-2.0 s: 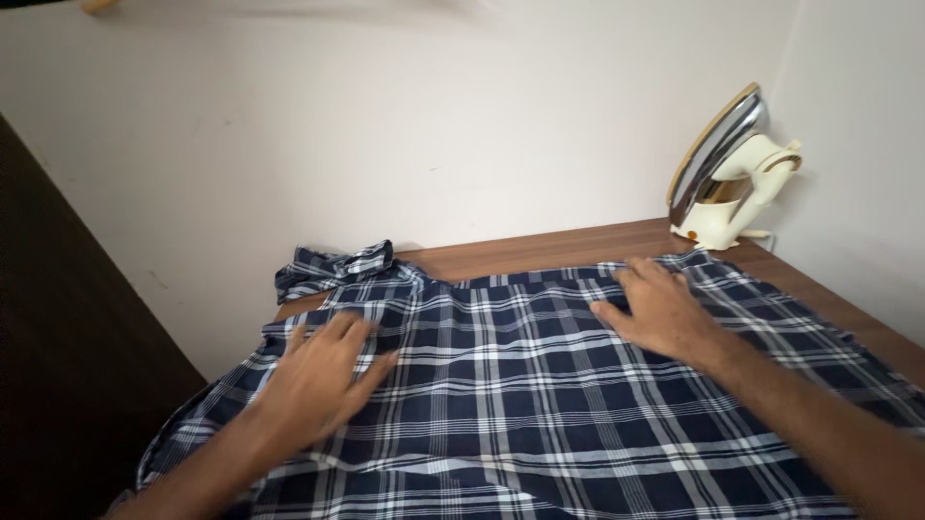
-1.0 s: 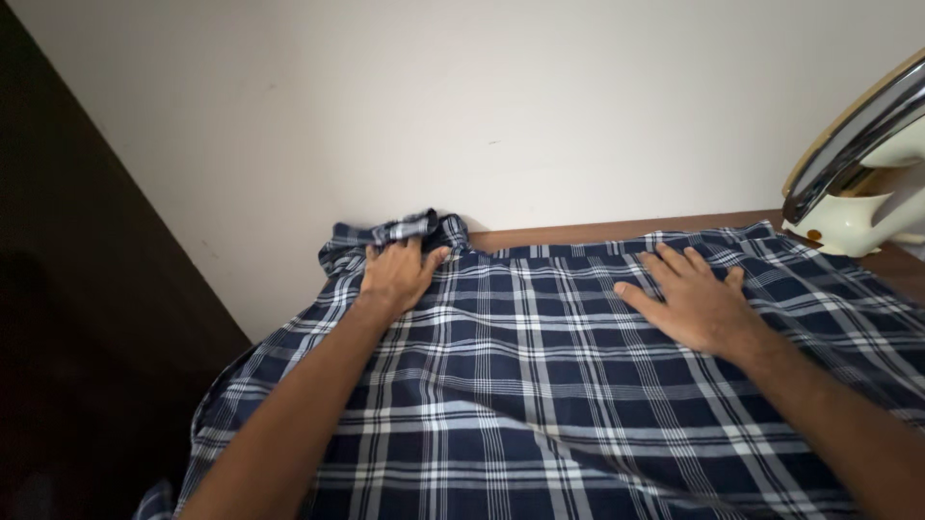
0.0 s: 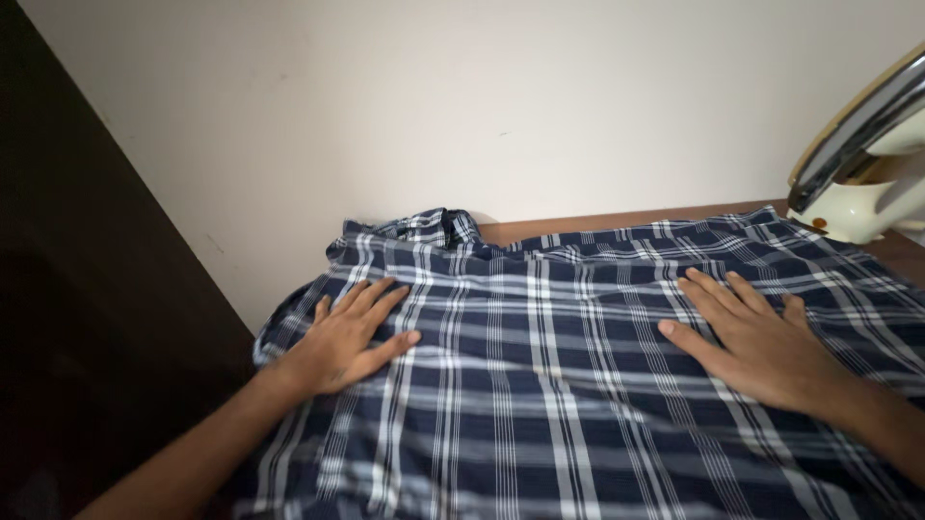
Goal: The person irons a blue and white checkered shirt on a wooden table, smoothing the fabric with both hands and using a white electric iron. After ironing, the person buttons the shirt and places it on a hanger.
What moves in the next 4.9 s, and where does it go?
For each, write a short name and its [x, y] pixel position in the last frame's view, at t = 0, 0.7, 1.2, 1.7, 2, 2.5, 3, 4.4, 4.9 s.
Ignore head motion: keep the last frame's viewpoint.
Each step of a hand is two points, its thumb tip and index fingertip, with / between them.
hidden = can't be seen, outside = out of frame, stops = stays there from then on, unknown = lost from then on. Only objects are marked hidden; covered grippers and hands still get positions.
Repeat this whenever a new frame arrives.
blue and white checkered shirt: [549, 368] [552, 332] [556, 319] [554, 323] [560, 341] [569, 360] [558, 352] [558, 340] [559, 342]
left hand: [413, 341]/[397, 291] [428, 259]/[419, 258] [562, 333]/[536, 294] [569, 332]/[539, 299] [564, 348]/[539, 325] [576, 446]/[549, 337] [483, 256]/[440, 252] [486, 262]/[466, 249] [488, 264]/[468, 259]
right hand: [668, 336]/[693, 285] [653, 263]/[667, 248] [693, 384]/[648, 348] outside outside [745, 359]/[774, 351] [669, 263]/[705, 254] [721, 252]/[726, 252] [835, 273]/[848, 272]

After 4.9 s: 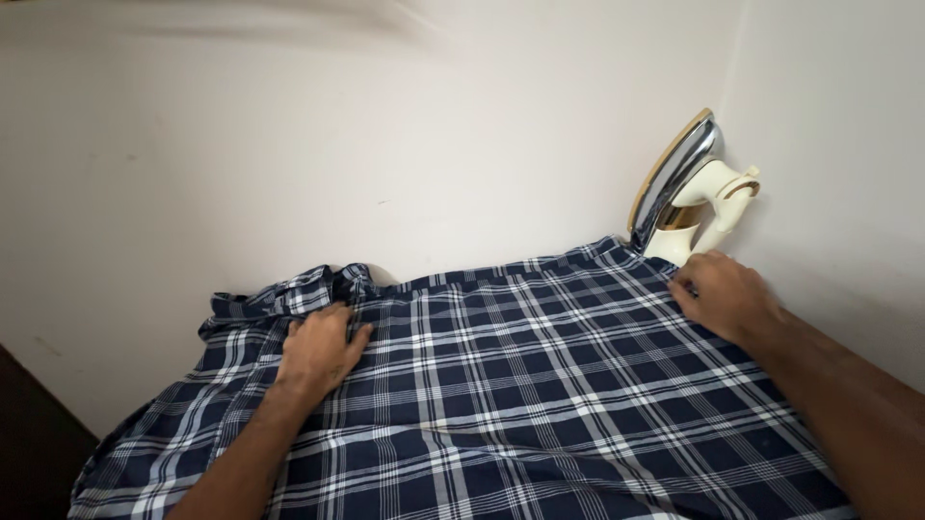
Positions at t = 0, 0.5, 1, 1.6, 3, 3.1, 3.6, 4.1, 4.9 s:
blue and white checkered shirt: [455, 397] [449, 406] [447, 424] [441, 439] [447, 427] [447, 417] [460, 399] [438, 397] [420, 400]
left hand: [370, 328]/[349, 324] [403, 317]/[372, 307] outside/[353, 507] outside [309, 453]/[274, 396] [318, 429]/[280, 378] [334, 384]/[290, 342] [316, 403]/[291, 390] outside/[303, 437]
right hand: [671, 287]/[680, 283] [586, 302]/[598, 294] [575, 305]/[590, 298] [388, 362]/[397, 331] [546, 345]/[568, 299] [558, 353]/[581, 303] [538, 327]/[561, 287] [547, 307]/[565, 317] [618, 361]/[634, 329]

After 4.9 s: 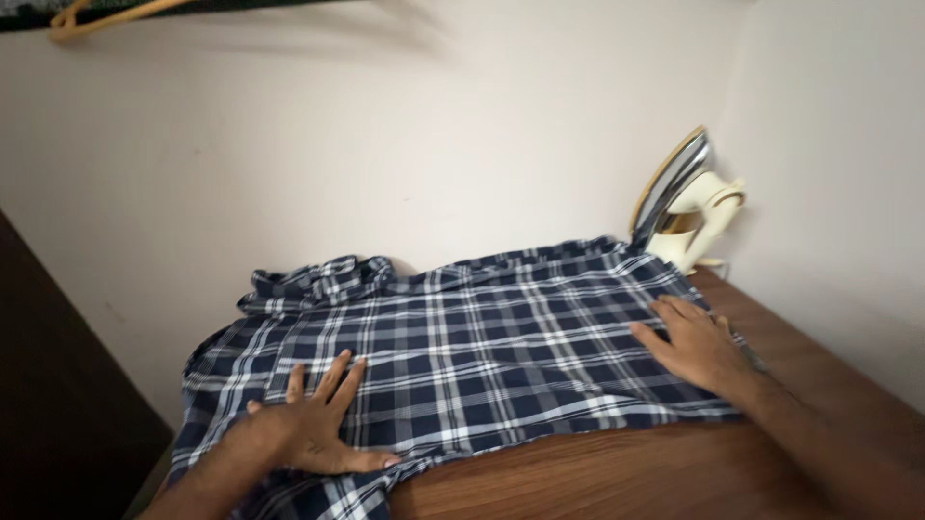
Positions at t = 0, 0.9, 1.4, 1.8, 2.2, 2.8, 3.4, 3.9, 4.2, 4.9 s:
white electric iron: [687, 205] [667, 192] [673, 194] [648, 158] [450, 264] [338, 353] [317, 351] [241, 367] [240, 376] [257, 371]
left hand: [393, 459]/[361, 369] [523, 383]/[512, 344] [526, 386]/[515, 350] [531, 388]/[514, 347] [554, 386]/[543, 400] [464, 404]/[453, 394] [233, 486]/[185, 470] [216, 494]/[171, 496] [205, 492]/[156, 505] [201, 499]/outside
right hand: [633, 326]/[648, 301] [721, 199]/[667, 224] [736, 198]/[687, 219] [682, 142]/[664, 184] [430, 230]/[471, 249] [280, 330]/[364, 327] [282, 354]/[354, 333] [182, 351]/[267, 344] [189, 373]/[274, 356] [198, 372]/[279, 356]

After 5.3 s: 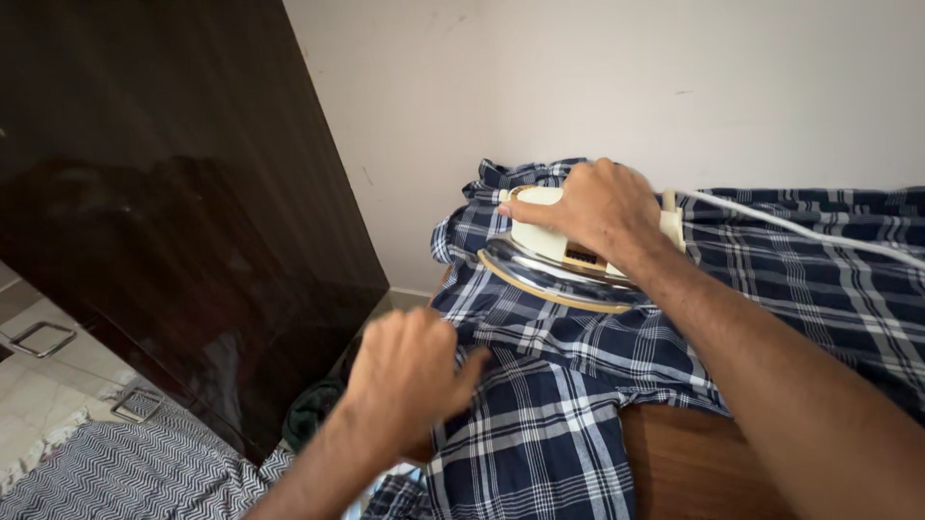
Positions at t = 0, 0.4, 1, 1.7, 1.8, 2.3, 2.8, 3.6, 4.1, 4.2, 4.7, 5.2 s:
blue and white checkered shirt: [679, 311] [686, 319] [700, 327] [708, 333] [688, 315] stops
white electric iron: [578, 253] [578, 260] [575, 271] [668, 285] [666, 282] [659, 295] [657, 288] [729, 332] [779, 344] [796, 320] [800, 304] [833, 327]
left hand: [483, 352]/[428, 368] [465, 232]/[439, 241] [462, 214]/[454, 215] [466, 213]/[455, 188] [501, 219]/[495, 203] [493, 261]/[469, 226] [494, 267]/[524, 241] [518, 242]/[509, 247] [517, 244]/[505, 244] [513, 247]/[502, 247] [571, 235]/[572, 240] [654, 237]/[656, 226]
right hand: [507, 219]/[577, 225] [508, 224]/[577, 232] [505, 239]/[584, 246] [592, 245]/[675, 259] [589, 235]/[665, 246] [587, 253]/[651, 260] [589, 262]/[655, 263] [655, 306]/[724, 304] [711, 307]/[772, 311] [711, 265]/[787, 284] [713, 253]/[800, 285] [736, 282]/[838, 294]

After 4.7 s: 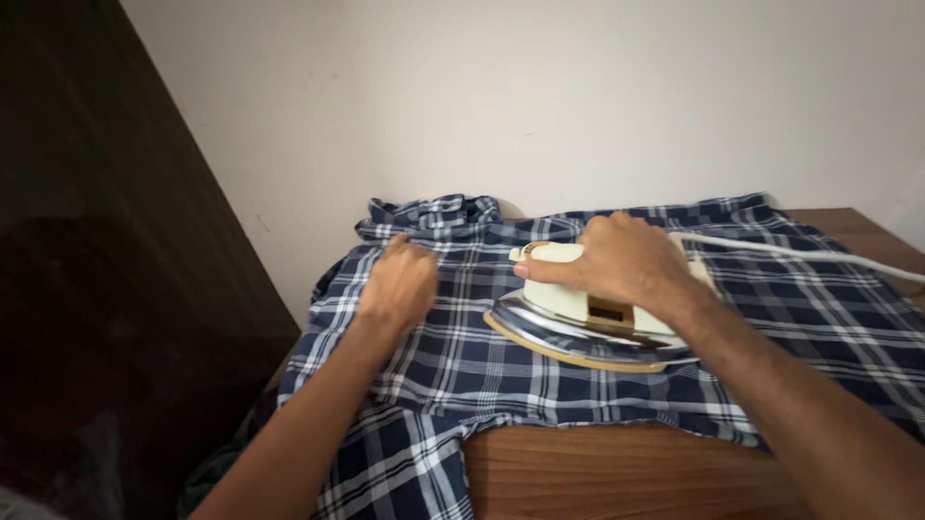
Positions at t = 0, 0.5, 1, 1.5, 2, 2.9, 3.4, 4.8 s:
white electric iron: [597, 308] [617, 323] [677, 382] [769, 340] [792, 297] [909, 330] outside outside
left hand: [423, 270]/[426, 274] [498, 263]/[500, 252] [500, 266]/[501, 255] [577, 276]/[576, 263] [598, 301]/[609, 282] [599, 295]/[609, 279] [599, 299]/[607, 277] [571, 341]/[567, 308]
right hand: [527, 274]/[598, 292] [545, 297]/[622, 295] [617, 367]/[685, 361] [681, 292]/[771, 318] [713, 242]/[796, 280] [814, 265]/[911, 311] [846, 241]/outside outside

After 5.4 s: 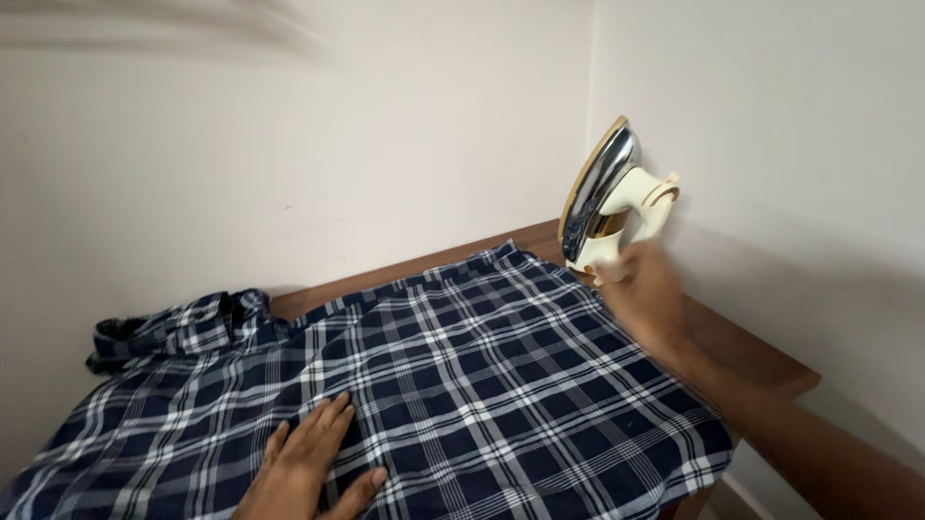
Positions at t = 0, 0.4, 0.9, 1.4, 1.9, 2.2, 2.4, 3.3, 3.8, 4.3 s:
blue and white checkered shirt: [369, 404] [359, 426] [361, 441] [348, 455] [338, 457] [353, 431] stops
left hand: [375, 470]/[344, 410] outside/[308, 446] [221, 387]/[189, 378] [167, 392]/[147, 379] [81, 408]/[60, 415] [240, 375]/[237, 367] [306, 390]/[284, 356] [359, 401]/[322, 361] [408, 399]/[396, 359] [563, 422]/[535, 364]
right hand: [601, 269]/[623, 265] [552, 353]/[568, 318] [504, 272]/[526, 276] [512, 259]/[522, 258] [396, 343]/[402, 314] [402, 333]/[408, 302] [428, 326]/[457, 285] [513, 339]/[516, 301] [616, 279]/[581, 247] [656, 217]/[645, 230]

